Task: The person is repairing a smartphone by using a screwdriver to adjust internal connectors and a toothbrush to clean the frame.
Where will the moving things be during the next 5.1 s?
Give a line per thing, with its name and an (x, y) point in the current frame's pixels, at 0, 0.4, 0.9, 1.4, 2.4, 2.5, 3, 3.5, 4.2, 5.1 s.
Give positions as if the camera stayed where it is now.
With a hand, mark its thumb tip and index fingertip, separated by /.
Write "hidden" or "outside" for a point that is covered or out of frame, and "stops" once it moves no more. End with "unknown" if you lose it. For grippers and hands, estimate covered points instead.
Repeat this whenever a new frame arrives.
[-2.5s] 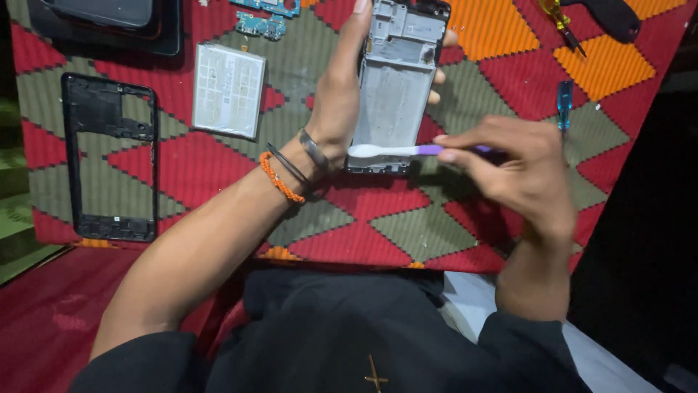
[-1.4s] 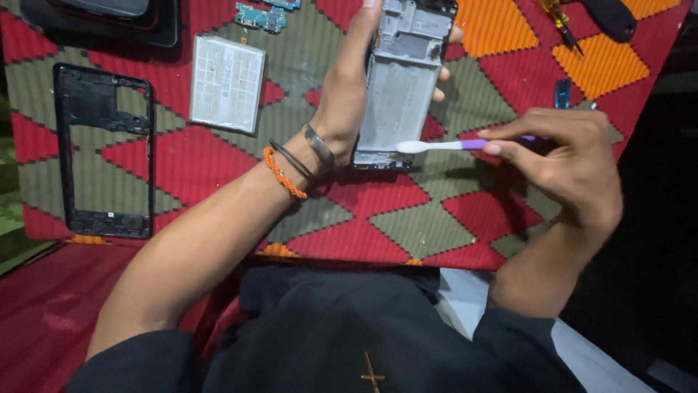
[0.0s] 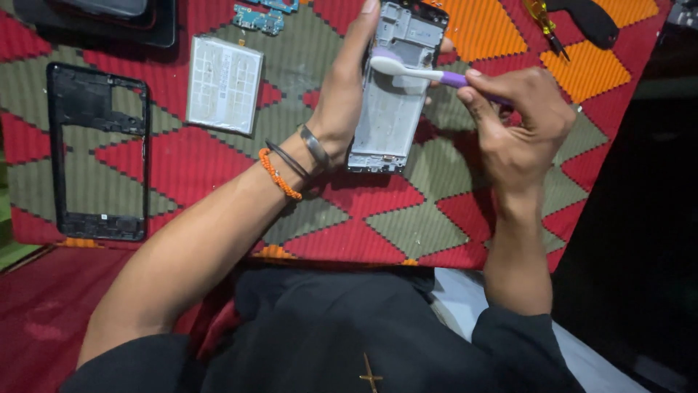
purple and white toothbrush: (445, 77) (448, 77) (480, 80) (477, 85) (482, 73) (474, 76) (446, 78) (481, 77) (490, 79) (432, 123)
left hand: (370, 4)/(441, 32) (375, 5)/(443, 33) (371, 7)/(438, 23) (370, 8)/(426, 10) (361, 1)/(432, 16) (363, 3)/(430, 17) (361, 4)/(431, 25) outside stops
right hand: (467, 85)/(478, 78) (467, 82)/(483, 75) (494, 78)/(504, 74) (492, 82)/(501, 79) (494, 73)/(506, 72) (490, 77)/(501, 76) (464, 85)/(477, 78) (492, 80)/(504, 72) (503, 81)/(513, 74) (467, 110)/(467, 110)

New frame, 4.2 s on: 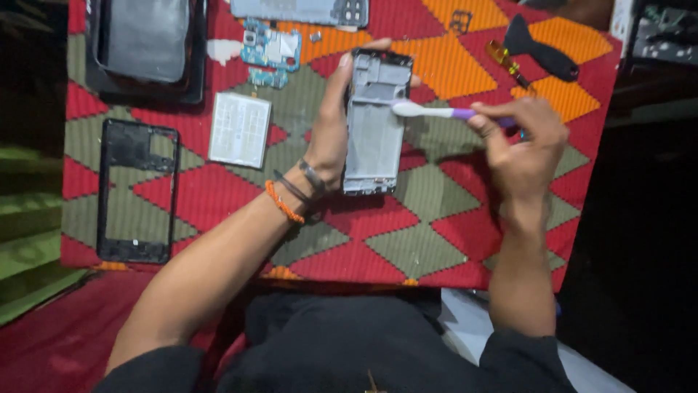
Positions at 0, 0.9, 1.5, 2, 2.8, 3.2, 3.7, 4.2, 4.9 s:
purple and white toothbrush: (456, 114) (412, 152) (446, 150) (426, 154) (403, 164) (407, 150) (418, 125) (421, 116) (421, 116)
right hand: (467, 114)/(474, 108) (440, 139)/(441, 140) (460, 140)/(464, 136) (440, 150)/(440, 144) (422, 162)/(420, 154) (432, 143)/(427, 138) (439, 126)/(441, 121) (446, 117)/(449, 110) (443, 119)/(447, 113)

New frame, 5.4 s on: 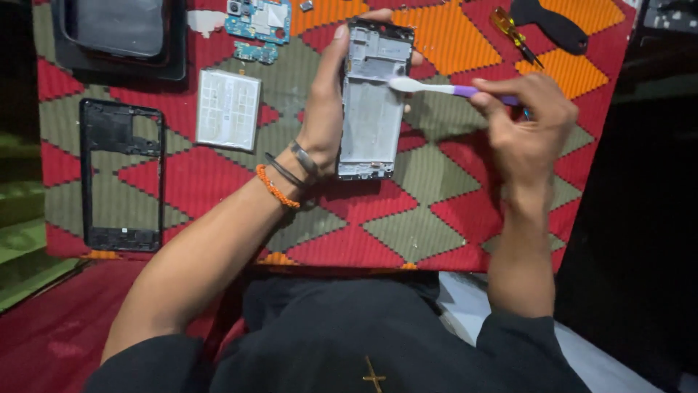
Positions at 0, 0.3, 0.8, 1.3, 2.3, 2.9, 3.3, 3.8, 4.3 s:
purple and white toothbrush: (458, 91) (434, 90) (469, 90) (432, 90) (457, 90) (417, 92) (425, 91) (449, 91) (462, 94)
left hand: (340, 27)/(391, 17) (347, 32)/(398, 20) (347, 31)/(397, 19) (349, 33)/(398, 21) (348, 35)/(396, 24) (348, 35)/(397, 27) (348, 37)/(401, 33) (348, 34)/(399, 27) (350, 36)/(400, 25)
right hand: (471, 87)/(476, 81) (459, 90)/(461, 86) (481, 83)/(486, 82) (456, 88)/(460, 84) (468, 85)/(474, 82) (447, 91)/(452, 86) (455, 91)/(460, 87) (468, 86)/(473, 83) (474, 88)/(480, 85)

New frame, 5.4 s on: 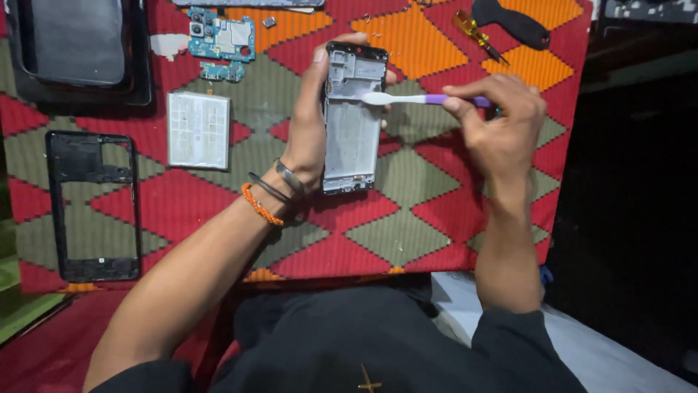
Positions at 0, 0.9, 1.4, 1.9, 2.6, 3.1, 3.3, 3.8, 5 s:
purple and white toothbrush: (429, 99) (437, 87) (404, 88) (409, 79) (400, 102) (414, 89) (427, 74) (418, 98) (428, 94)
right hand: (445, 94)/(447, 90) (451, 88)/(453, 81) (428, 88)/(432, 80) (431, 84)/(435, 80) (423, 93)/(425, 90) (438, 85)/(438, 83) (443, 77)/(447, 75) (439, 91)/(439, 90) (444, 89)/(449, 85)

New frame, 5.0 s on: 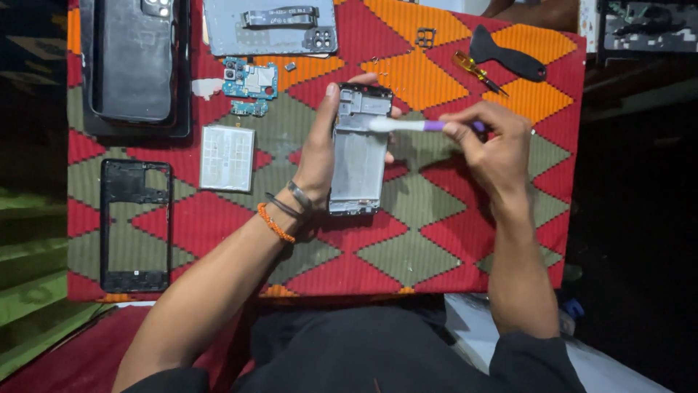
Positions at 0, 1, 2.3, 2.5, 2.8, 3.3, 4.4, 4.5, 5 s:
purple and white toothbrush: (428, 126) (435, 109) (402, 114) (435, 110) (422, 108) (440, 113) (431, 106) (448, 111) (426, 114)
left hand: (332, 88)/(377, 77) (329, 89)/(374, 79) (333, 91)/(379, 83) (336, 93)/(386, 83) (340, 98)/(386, 81) (337, 94)/(382, 77) (338, 94)/(383, 77) (338, 93)/(384, 78) (343, 97)/(387, 80)
right hand: (441, 121)/(446, 117) (449, 114)/(448, 109) (426, 118)/(427, 111) (446, 113)/(446, 106) (437, 114)/(439, 106) (454, 112)/(455, 107) (450, 109)/(451, 103) (460, 109)/(462, 105) (443, 113)/(444, 107)

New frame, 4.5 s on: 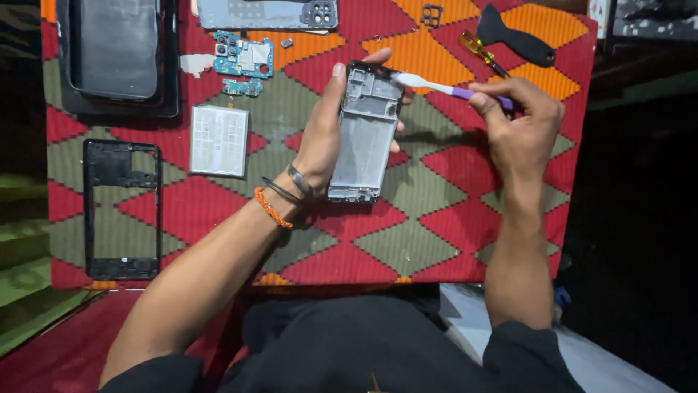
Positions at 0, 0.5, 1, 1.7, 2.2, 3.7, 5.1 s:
purple and white toothbrush: (456, 92) (432, 94) (414, 92) (409, 117) (436, 103) (469, 84) (449, 104)
left hand: (339, 68)/(389, 54) (345, 72)/(393, 56) (342, 74)/(391, 56) (338, 70)/(389, 52) (335, 70)/(385, 54) (321, 63)/(376, 46) (375, 170)/(389, 103)
right hand: (469, 90)/(471, 86) (450, 94)/(452, 87) (437, 95)/(438, 89) (433, 112)/(431, 108) (449, 101)/(451, 96) (489, 85)/(489, 82) (521, 144)/(532, 132)

